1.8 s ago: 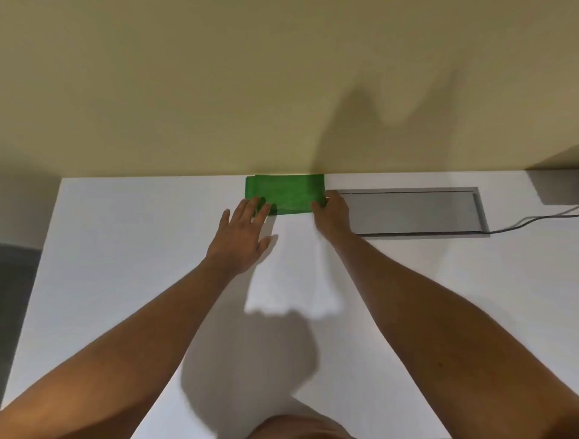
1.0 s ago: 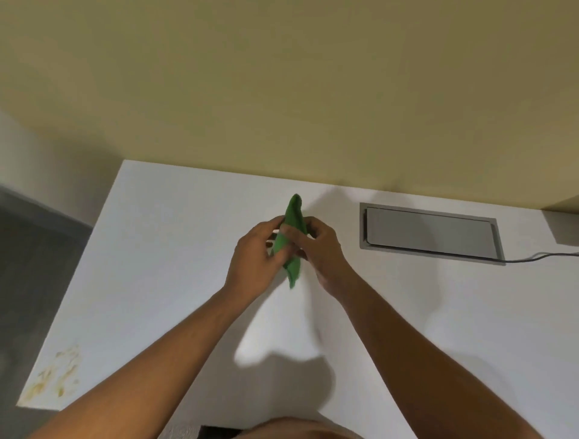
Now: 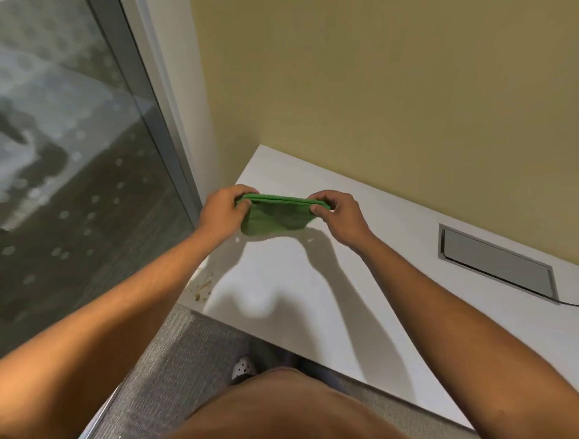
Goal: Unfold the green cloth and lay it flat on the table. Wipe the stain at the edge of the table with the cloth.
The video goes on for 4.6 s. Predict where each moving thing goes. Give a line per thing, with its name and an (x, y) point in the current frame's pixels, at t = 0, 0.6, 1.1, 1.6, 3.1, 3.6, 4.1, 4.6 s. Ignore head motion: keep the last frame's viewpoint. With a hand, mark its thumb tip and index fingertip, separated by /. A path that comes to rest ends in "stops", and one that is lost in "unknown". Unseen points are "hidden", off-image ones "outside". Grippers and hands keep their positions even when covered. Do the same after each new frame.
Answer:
green cloth: (279, 214) (272, 275) (264, 271) (225, 260) (197, 286) (212, 246) (187, 281) (226, 282)
left hand: (244, 200)/(256, 194) (238, 324)/(250, 304) (251, 336)/(207, 330) (268, 316)/(238, 321) (269, 314)/(237, 322) (269, 316)/(237, 324) (267, 315)/(237, 323) (260, 318)/(233, 326)
right hand: (314, 208)/(307, 205) (298, 305)/(298, 306) (234, 300)/(240, 259) (205, 292)/(199, 259) (197, 321)/(170, 313) (193, 266)/(183, 249) (163, 303)/(147, 291) (235, 302)/(212, 300)

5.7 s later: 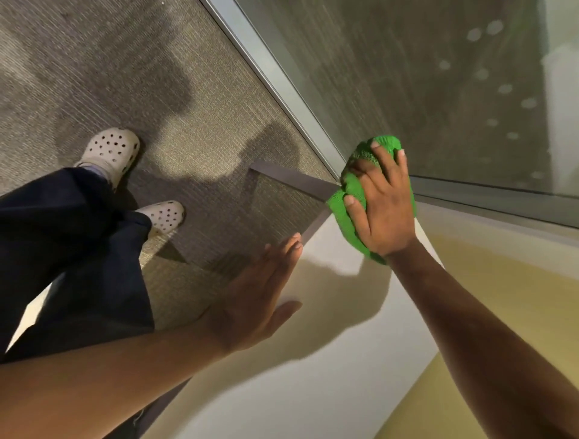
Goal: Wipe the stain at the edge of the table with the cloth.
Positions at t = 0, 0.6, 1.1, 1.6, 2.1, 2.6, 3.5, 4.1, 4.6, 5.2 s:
green cloth: (373, 199) (354, 226) (381, 206) (378, 194) (359, 212) (373, 192) (376, 197) (363, 241) (380, 193) (355, 226)
left hand: (298, 295)/(291, 241) (298, 293)/(297, 253) (298, 294)/(298, 253) (296, 296)/(299, 253) (298, 299)/(298, 254) (295, 297)/(299, 255) (298, 298)/(302, 255) (295, 296)/(296, 257) stops
right hand: (346, 193)/(352, 177) (313, 239)/(314, 213) (384, 166)/(382, 177) (379, 138)/(379, 164) (315, 221)/(318, 199) (379, 139)/(370, 168) (346, 176)/(364, 150) (332, 241)/(348, 208) (348, 163)/(352, 161) (315, 229)/(310, 204)

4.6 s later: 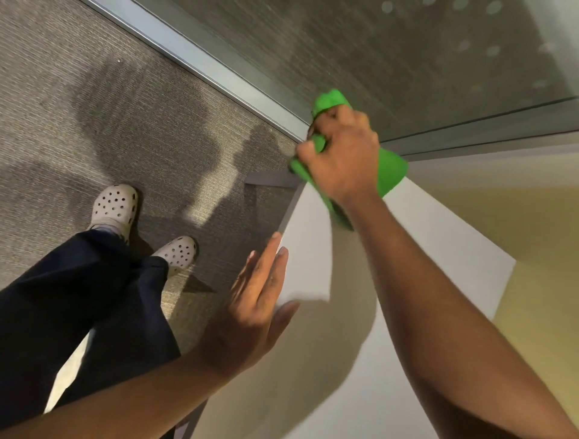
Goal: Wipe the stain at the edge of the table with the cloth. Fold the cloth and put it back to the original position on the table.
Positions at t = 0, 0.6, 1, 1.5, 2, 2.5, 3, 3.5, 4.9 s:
green cloth: (348, 161) (329, 203) (348, 167) (347, 244) (358, 276) (417, 342) (397, 322) (359, 304) outside
left hand: (291, 293)/(276, 248) (293, 297)/(277, 253) (291, 294)/(276, 249) (281, 291)/(278, 240) (283, 257)/(285, 254) (428, 319)/(439, 323) (406, 252)/(413, 257) (340, 265)/(333, 256) outside
right hand: (301, 141)/(310, 138) (286, 220)/(277, 195) (328, 123)/(334, 135) (308, 231)/(329, 196) (290, 303)/(317, 258) (361, 393)/(369, 368) (443, 364)/(433, 346) (380, 360)/(381, 337) outside

